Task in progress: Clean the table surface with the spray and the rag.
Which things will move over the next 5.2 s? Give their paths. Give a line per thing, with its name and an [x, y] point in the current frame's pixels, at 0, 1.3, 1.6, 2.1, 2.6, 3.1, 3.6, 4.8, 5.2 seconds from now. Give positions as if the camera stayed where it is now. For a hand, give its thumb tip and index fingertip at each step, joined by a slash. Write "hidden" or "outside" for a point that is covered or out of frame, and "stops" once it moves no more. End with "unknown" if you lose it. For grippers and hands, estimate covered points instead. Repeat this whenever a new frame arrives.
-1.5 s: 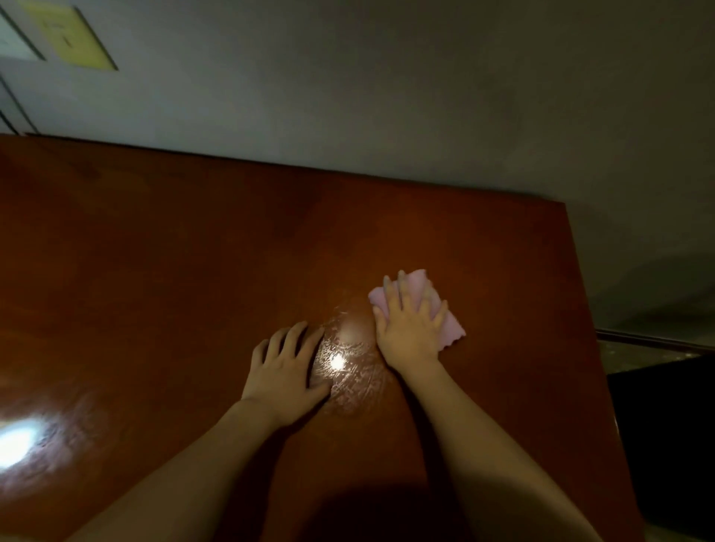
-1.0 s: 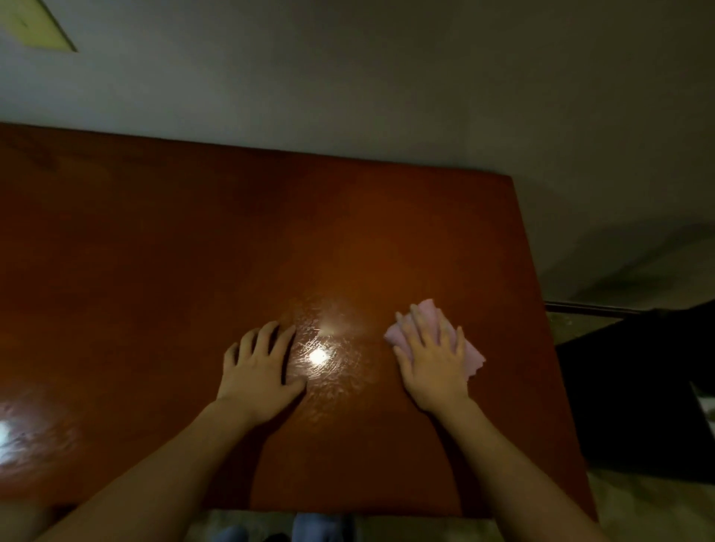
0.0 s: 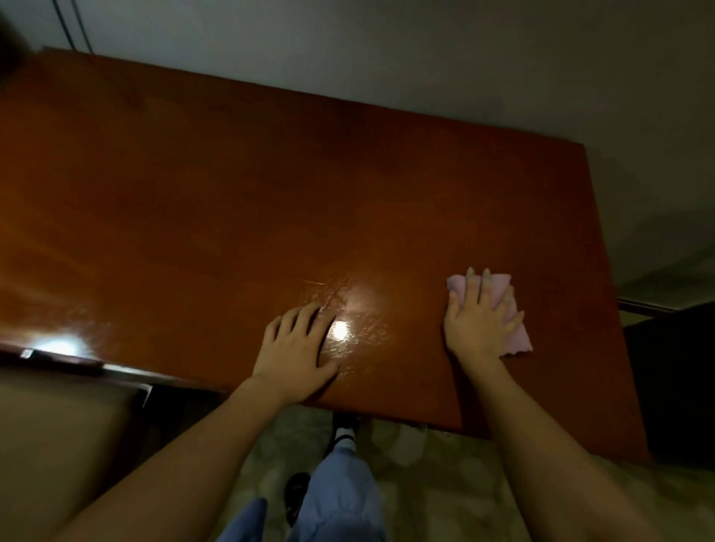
pink cleaning rag: [489, 313] [477, 361] [522, 312] [485, 286] [488, 215] [532, 209] [492, 177] [548, 162] [525, 142]
left hand: [344, 352]/[336, 300] [410, 347]/[393, 295] [436, 327]/[423, 280] [451, 284]/[422, 246] [456, 262]/[432, 224] [467, 237]/[437, 205] [464, 228]/[440, 191] [486, 183]/[464, 148] [491, 184]/[468, 147]
right hand: [453, 292]/[473, 268] [440, 374]/[437, 342] [487, 307]/[489, 283] [458, 308]/[445, 280] [455, 209]/[461, 185] [502, 215]/[494, 199] [462, 180]/[460, 160] [521, 158]/[518, 145] [499, 141]/[498, 123]

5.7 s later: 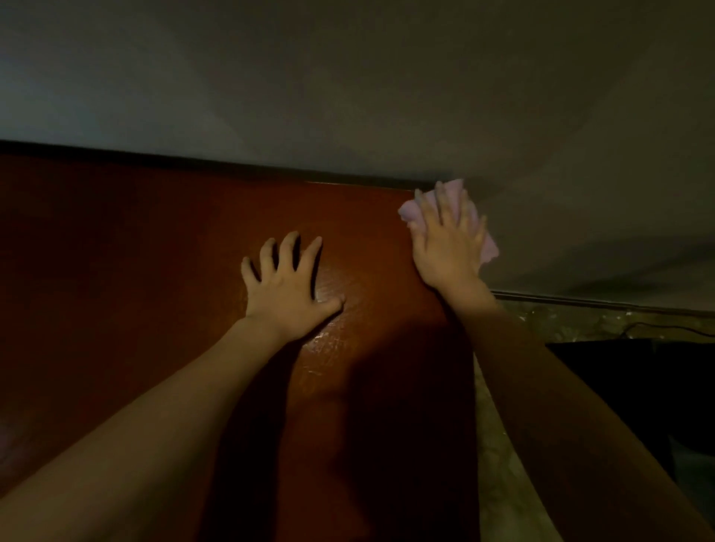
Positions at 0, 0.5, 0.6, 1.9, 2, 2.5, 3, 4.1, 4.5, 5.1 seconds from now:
pink cleaning rag: [449, 224] [412, 334] [437, 346] [354, 412] [348, 446] [421, 465] outside outside outside [455, 448]
left hand: [345, 290]/[318, 228] [340, 351]/[318, 281] [339, 356]/[319, 286] [267, 500]/[267, 400] [263, 512]/[264, 406] outside/[241, 467] outside/[213, 533] outside outside [314, 457]/[318, 394]
right hand: [414, 219]/[420, 187] [369, 345]/[365, 309] [392, 354]/[391, 314] [300, 414]/[329, 360] [293, 463]/[316, 406] [373, 437]/[410, 399] outside outside outside [406, 440]/[431, 405]

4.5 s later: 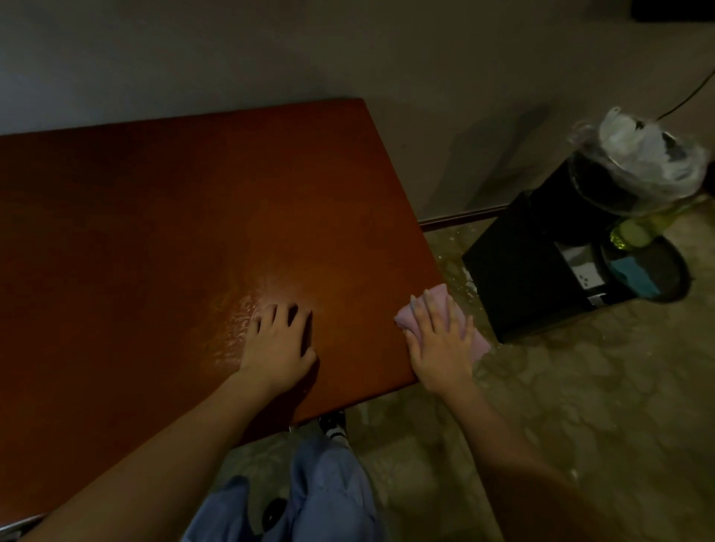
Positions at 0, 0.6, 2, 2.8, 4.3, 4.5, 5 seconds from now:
pink cleaning rag: [442, 329] [404, 226] [226, 128] outside outside outside [15, 168]
left hand: [317, 339]/[308, 298] [318, 238]/[307, 210] [124, 181]/[103, 158] outside outside outside outside
right hand: [406, 330]/[412, 304] [373, 229]/[383, 216] [191, 129]/[196, 105] outside outside outside outside

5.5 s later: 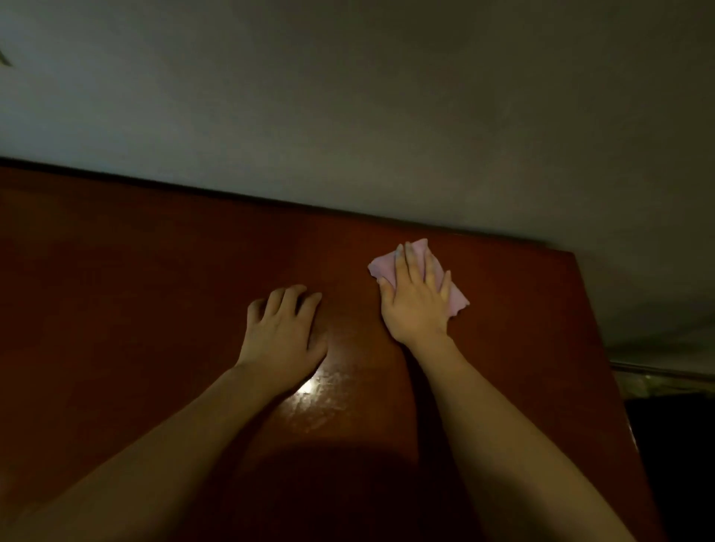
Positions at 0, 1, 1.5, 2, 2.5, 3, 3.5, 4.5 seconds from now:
pink cleaning rag: [419, 282] [584, 341] [416, 320] [182, 263] outside outside outside [173, 294]
left hand: [332, 328]/[319, 285] [442, 363]/[420, 327] [319, 376]/[302, 342] [74, 337]/[68, 298] outside outside outside [55, 410]/[51, 376]
right hand: [384, 275]/[402, 243] [549, 320]/[572, 296] [374, 307]/[397, 272] [134, 264]/[155, 222] outside outside outside [125, 308]/[134, 262]

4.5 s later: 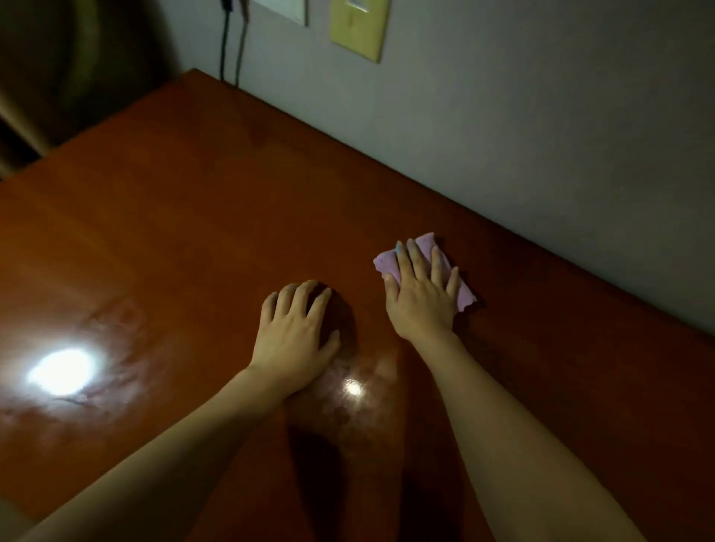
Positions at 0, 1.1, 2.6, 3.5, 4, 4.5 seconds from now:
pink cleaning rag: [425, 275] outside [449, 315] [129, 152] [57, 167] [199, 222]
left hand: [338, 330]/[319, 301] [675, 498]/[633, 443] [349, 334]/[334, 305] [27, 195]/[28, 179] outside [124, 280]/[120, 263]
right hand: [388, 272]/[402, 237] outside [409, 296]/[436, 265] [80, 148]/[101, 118] [5, 177]/[14, 142] [157, 228]/[173, 191]

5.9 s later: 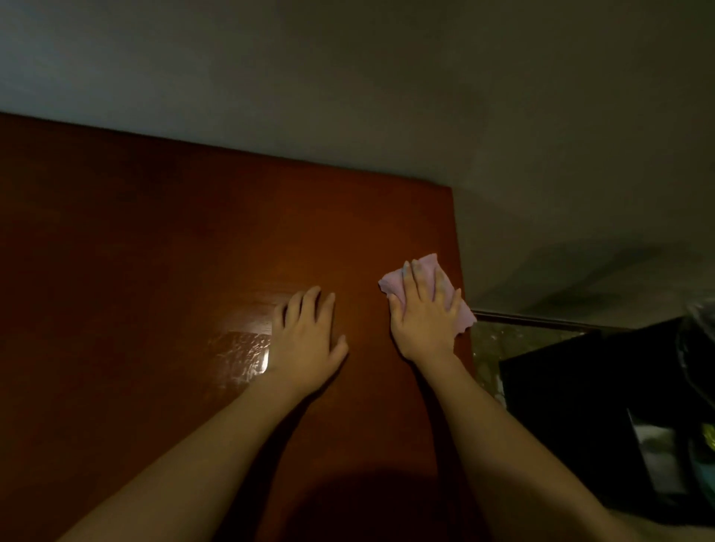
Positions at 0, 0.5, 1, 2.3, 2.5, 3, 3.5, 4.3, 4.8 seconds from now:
pink cleaning rag: [427, 297] [455, 345] [294, 310] outside outside outside outside [220, 319] [394, 348]
left hand: [340, 338]/[321, 312] [356, 371]/[343, 339] [215, 361]/[211, 329] outside outside outside outside [141, 407]/[122, 381] [299, 420]/[282, 376]
right hand: [391, 293]/[405, 262] [422, 331]/[444, 302] [245, 300]/[275, 266] outside outside outside outside [168, 332]/[198, 282] [355, 344]/[374, 304]

